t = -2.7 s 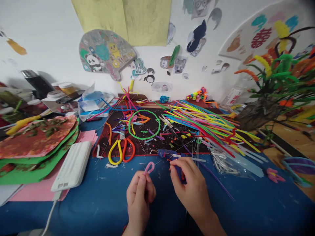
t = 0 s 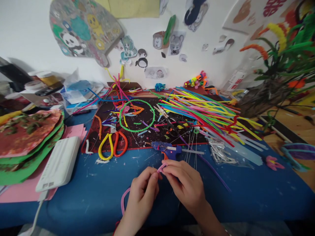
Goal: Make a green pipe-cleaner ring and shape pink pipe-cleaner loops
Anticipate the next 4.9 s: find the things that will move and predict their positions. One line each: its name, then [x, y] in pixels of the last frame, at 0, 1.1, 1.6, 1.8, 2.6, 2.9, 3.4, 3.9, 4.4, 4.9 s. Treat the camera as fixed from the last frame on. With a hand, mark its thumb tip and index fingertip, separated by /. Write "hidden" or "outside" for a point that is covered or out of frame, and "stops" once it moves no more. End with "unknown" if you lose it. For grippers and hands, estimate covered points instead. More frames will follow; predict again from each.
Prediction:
pink pipe cleaner: [160, 168] [164, 171] [165, 172] [165, 171] [165, 172] [165, 172] [166, 172] [166, 172] [168, 172] [170, 174]
left hand: [157, 173]/[160, 182] [158, 177]/[163, 180] [158, 178]/[164, 178] [159, 177]/[166, 179] [160, 179]/[167, 180] [161, 179]/[167, 180] [161, 179]/[168, 180] [162, 181]/[169, 178] [163, 181]/[169, 181] [165, 181]/[170, 185]
right hand: [168, 172]/[162, 172] [167, 174]/[166, 176] [168, 175]/[168, 176] [167, 174]/[167, 175] [168, 172]/[165, 168] [168, 172]/[165, 169] [168, 172]/[166, 170] [168, 172]/[166, 169] [171, 171]/[169, 169] [172, 172]/[172, 171]

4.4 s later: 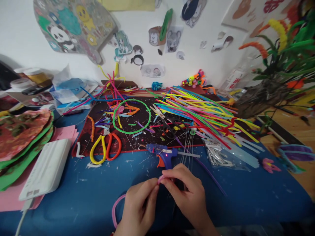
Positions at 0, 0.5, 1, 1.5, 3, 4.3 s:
pink pipe cleaner: [161, 179] [163, 181] [162, 182] [161, 182] [162, 187] [163, 189]
left hand: [156, 188]/[163, 188] [158, 188]/[163, 193] [156, 188]/[162, 191] [153, 186]/[157, 187] [153, 194]/[156, 194] [154, 196]/[158, 197]
right hand: [164, 178]/[162, 176] [166, 179]/[165, 179] [167, 182]/[163, 181] [166, 185]/[163, 179] [163, 189]/[163, 184] [162, 190]/[164, 194]

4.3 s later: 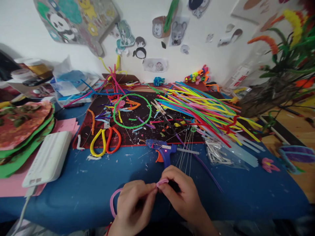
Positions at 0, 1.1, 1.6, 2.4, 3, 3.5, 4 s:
pink pipe cleaner: [160, 182] [159, 189] [160, 189] [160, 189] [158, 196] [156, 200] [155, 199]
left hand: [151, 189]/[155, 190] [151, 191]/[155, 192] [152, 192]/[157, 193] [152, 192]/[157, 193] [152, 195]/[154, 198] [152, 197]/[154, 202] [151, 197]/[154, 201]
right hand: [160, 184]/[161, 188] [161, 187]/[158, 187] [163, 188]/[162, 191] [161, 187]/[162, 190] [164, 197]/[163, 194] [163, 198]/[161, 201] [162, 198]/[159, 202]

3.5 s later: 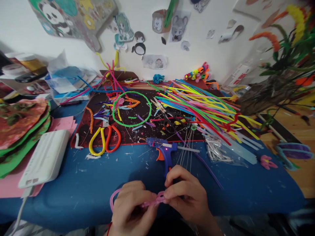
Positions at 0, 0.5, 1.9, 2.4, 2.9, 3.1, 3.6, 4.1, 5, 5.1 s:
pink pipe cleaner: [158, 199] [157, 198] [158, 193] [161, 192] [160, 187] [161, 186] [151, 195] [155, 183] stops
left hand: [154, 196]/[156, 201] [153, 196]/[156, 200] [154, 190]/[156, 195] [156, 191]/[161, 195] [153, 188]/[157, 190] [155, 187]/[157, 190] [155, 188]/[158, 192] [150, 186]/[152, 186] [150, 183]/[150, 190] [150, 183]/[150, 191]
right hand: [166, 197]/[163, 200] [165, 197]/[162, 201] [164, 191]/[160, 191] [164, 190]/[161, 192] unknown

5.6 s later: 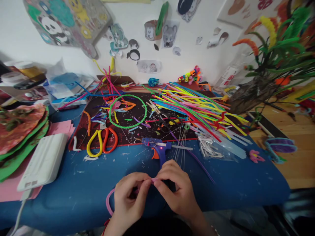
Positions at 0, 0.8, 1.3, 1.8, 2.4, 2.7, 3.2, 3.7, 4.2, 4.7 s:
pink pipe cleaner: [153, 180] [154, 183] [152, 186] [127, 186] [145, 200] [154, 208] [153, 207] [162, 218] [171, 216] [164, 205]
left hand: [148, 180]/[149, 183] [147, 184]/[149, 187] [149, 190]/[149, 185] [117, 181]/[121, 180] [140, 191]/[144, 196] [149, 196]/[150, 202] [147, 197]/[148, 201] [155, 206]/[154, 218] [165, 209]/[163, 221] [159, 199]/[159, 208]
right hand: [157, 181]/[155, 186] [161, 181]/[156, 183] [163, 182]/[158, 183] [164, 203]/[155, 201] [166, 214]/[155, 212] [179, 217]/[171, 208] [184, 206]/[172, 200] [192, 212]/[194, 222] [182, 187]/[180, 191] [185, 202]/[179, 206]

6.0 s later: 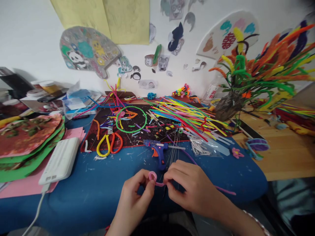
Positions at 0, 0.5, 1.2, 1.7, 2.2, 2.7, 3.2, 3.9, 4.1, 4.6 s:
pink pipe cleaner: [157, 183] [167, 194] [163, 177] [166, 170] [165, 177] [170, 188] [168, 180] [165, 174] [164, 181] [170, 190]
left hand: [153, 177]/[155, 186] [159, 198]/[161, 204] [165, 173]/[166, 179] [157, 176]/[160, 177] [164, 184]/[166, 179] [172, 190]/[170, 192] [168, 183]/[166, 186] [163, 173]/[162, 179] [164, 174]/[162, 181] [170, 184]/[170, 197]
right hand: [170, 181]/[167, 185] [173, 177]/[178, 177] [170, 185]/[162, 185] [178, 180]/[171, 166] [175, 178]/[168, 181] [175, 181]/[169, 184] [173, 185]/[166, 186] [167, 171]/[161, 171] [168, 176]/[163, 175] [177, 185]/[173, 179]

